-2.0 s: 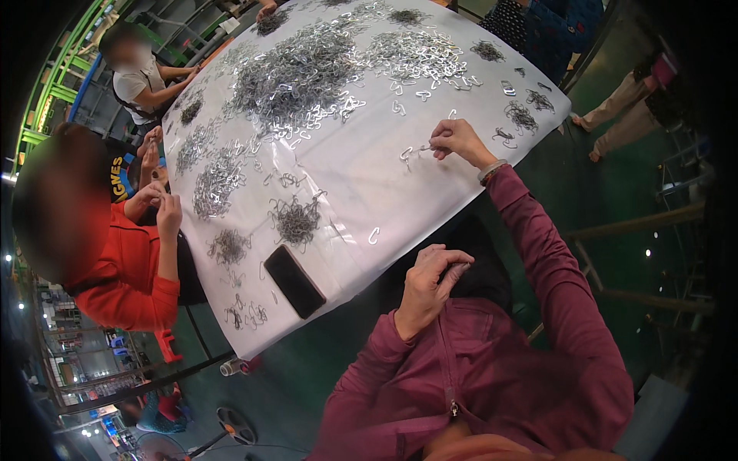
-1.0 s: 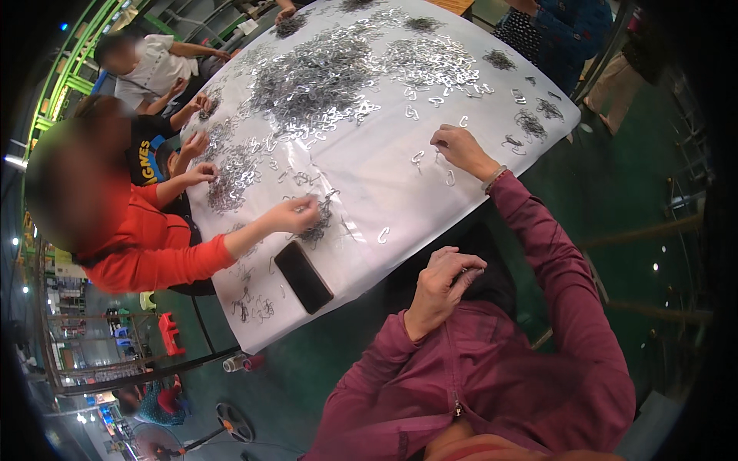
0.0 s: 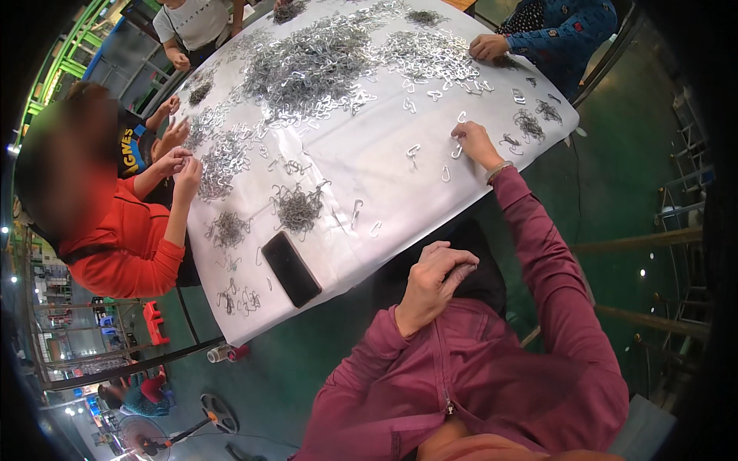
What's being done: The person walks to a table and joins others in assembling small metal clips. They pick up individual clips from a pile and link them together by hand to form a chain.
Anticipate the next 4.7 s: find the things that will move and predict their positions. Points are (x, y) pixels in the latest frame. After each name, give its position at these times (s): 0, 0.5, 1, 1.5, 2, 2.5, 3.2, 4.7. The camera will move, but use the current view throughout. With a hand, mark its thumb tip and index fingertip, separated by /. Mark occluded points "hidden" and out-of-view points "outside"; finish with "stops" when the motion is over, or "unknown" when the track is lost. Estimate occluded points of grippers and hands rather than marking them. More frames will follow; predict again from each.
right hand: (462, 135)/(454, 130) (449, 134)/(443, 136) (426, 145)/(421, 138) (407, 161)/(401, 156) (420, 154)/(417, 150) (419, 149)/(409, 147) (418, 146)/(409, 145) (404, 163)/(401, 158)

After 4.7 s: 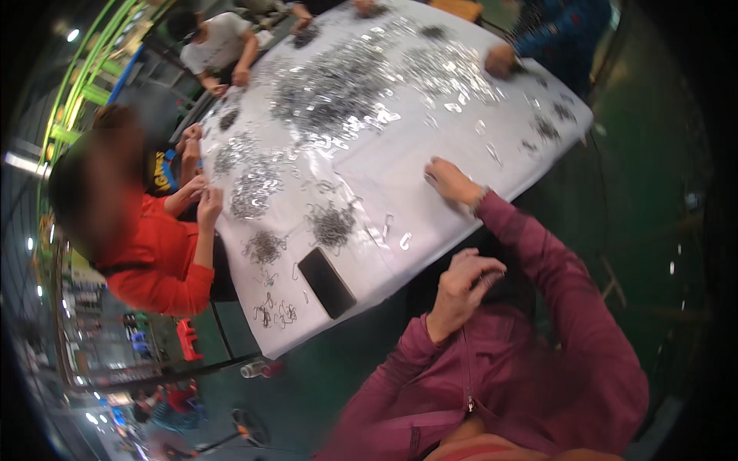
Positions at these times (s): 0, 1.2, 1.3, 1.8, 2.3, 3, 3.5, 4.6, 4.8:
chain of linked metal clips: hidden hidden hidden hidden (498, 236) (489, 240) (492, 257) (490, 250) (488, 249)
silver metal clip: (480, 127) (475, 126) (470, 128) (493, 203) (499, 230) hidden hidden hidden hidden
left hand: (497, 275)/(497, 267) (494, 267)/(495, 260) (494, 268)/(495, 261) (492, 254)/(492, 248) (496, 238)/(497, 232) (353, 199)/(351, 197) (344, 208)/(343, 207) (437, 211)/(438, 205) (485, 243)/(485, 236)
right hand: (430, 180)/(427, 176) (472, 130)/(474, 126) (468, 130)/(469, 127) (494, 193)/(493, 191) (503, 226)/(503, 221) (502, 234)/(503, 231) (513, 242)/(515, 239) (502, 240)/(498, 232) (496, 240)/(490, 234)

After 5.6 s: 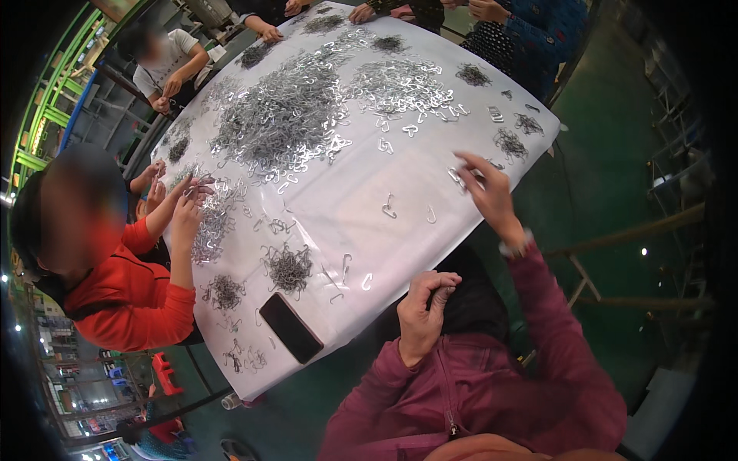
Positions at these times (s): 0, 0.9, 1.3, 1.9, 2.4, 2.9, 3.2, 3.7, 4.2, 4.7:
chain of linked metal clips: hidden hidden hidden hidden (459, 283) (433, 304) (439, 304) (462, 313) (460, 308) (460, 295)
silver metal clip: (385, 145) (410, 150) (416, 171) (471, 256) (456, 285) hidden hidden hidden hidden hidden
silver metal clip: hidden (407, 161) (395, 176) stops
left hand: (450, 285)/(450, 281) (443, 294)/(443, 289) (453, 303)/(451, 297) (457, 294)/(454, 286) (456, 294)/(454, 282) (301, 253)/(297, 250) (289, 251)/(286, 249) (254, 243)/(256, 243) (301, 249)/(300, 246) (458, 293)/(458, 286)
right hand: (463, 176)/(458, 156) (411, 152)/(409, 152) (416, 165)/(414, 156) (479, 251)/(474, 243) (466, 285)/(470, 276) (460, 301)/(469, 295) (463, 303)/(471, 296) (476, 304)/(486, 296) (474, 299)/(480, 285) (468, 295)/(472, 278)

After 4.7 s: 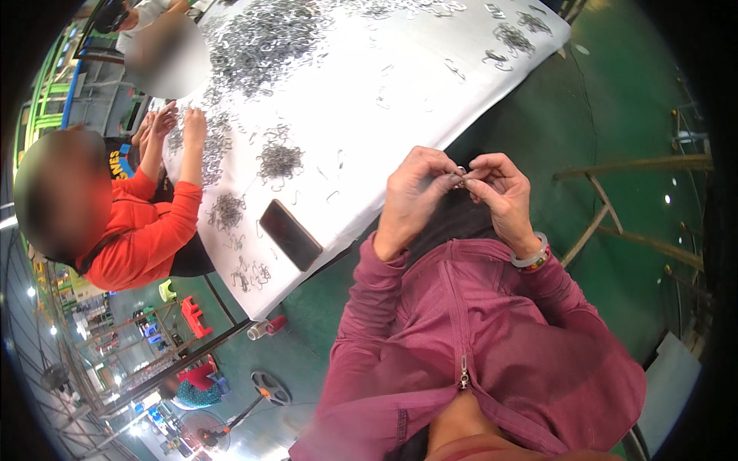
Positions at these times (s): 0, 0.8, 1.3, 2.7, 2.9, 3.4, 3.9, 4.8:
chain of linked metal clips: (459, 181) (441, 186) (431, 189) (424, 177) (437, 183) (443, 175) hidden hidden
silver metal clip: (386, 69) (386, 69) (421, 90) hidden hidden hidden hidden hidden
left hand: (455, 177)/(454, 168) (449, 185)/(449, 179) (454, 178)/(452, 168) (298, 194)/(299, 195) (320, 176)/(318, 176) (439, 173)/(432, 164) (429, 176)/(426, 173) (444, 189)/(440, 182)
right hand: (468, 182)/(473, 164) (399, 68)/(395, 62) (435, 89)/(428, 87) (460, 156)/(447, 147) (454, 170)/(448, 160) (453, 174)/(447, 163) (452, 77)/(444, 77) (413, 63)/(412, 63)

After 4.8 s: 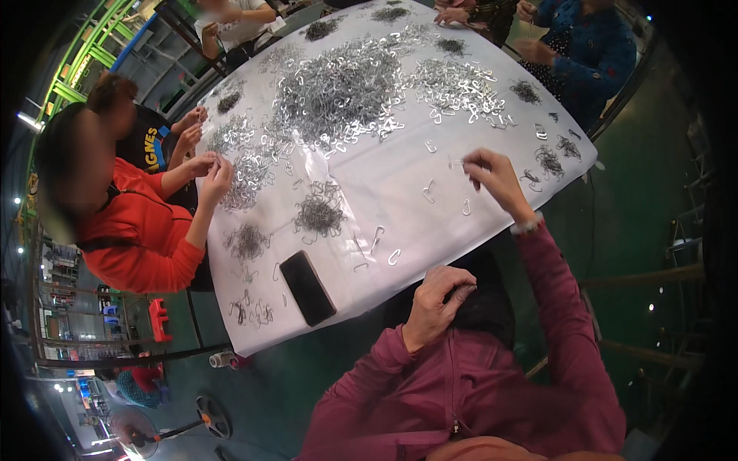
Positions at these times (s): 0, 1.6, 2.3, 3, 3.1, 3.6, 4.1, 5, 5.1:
chain of linked metal clips: hidden (484, 262) (460, 279) (470, 296) (467, 297) (456, 303) (463, 296) stops
left hand: (470, 287)/(468, 281) (483, 265)/(486, 259) (338, 204)/(334, 199) (294, 231)/(295, 229) (311, 244)/(314, 241) (327, 221)/(325, 215) (308, 211)/(302, 194) (403, 212)/(401, 207) (427, 221)/(424, 215)
right hand: (468, 170)/(466, 169) (496, 254)/(490, 248) (481, 270)/(484, 265) (486, 288)/(489, 285) (486, 289)/(490, 287) (483, 292)/(486, 289) (490, 290)/(493, 287) (477, 285)/(473, 278) (476, 279)/(472, 273)

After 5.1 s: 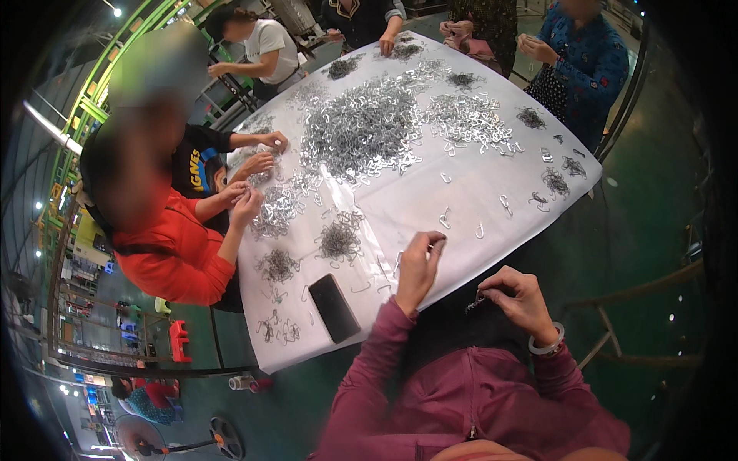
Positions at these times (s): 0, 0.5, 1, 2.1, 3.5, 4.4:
chain of linked metal clips: (475, 303) (478, 283) hidden hidden (477, 288) (490, 281)
silver metal clip: (445, 176) (445, 176) (445, 176) (504, 281) hidden hidden
left hand: (442, 243)/(440, 237) (473, 287)/(474, 281) (475, 288)/(475, 285) (483, 285)/(486, 279) (365, 214)/(365, 214) (487, 277)/(487, 273)
right hand: (487, 292)/(483, 286) (488, 283)/(485, 278) (507, 238)/(502, 229) (510, 283)/(513, 281) (489, 290)/(493, 289) (492, 293)/(497, 288)

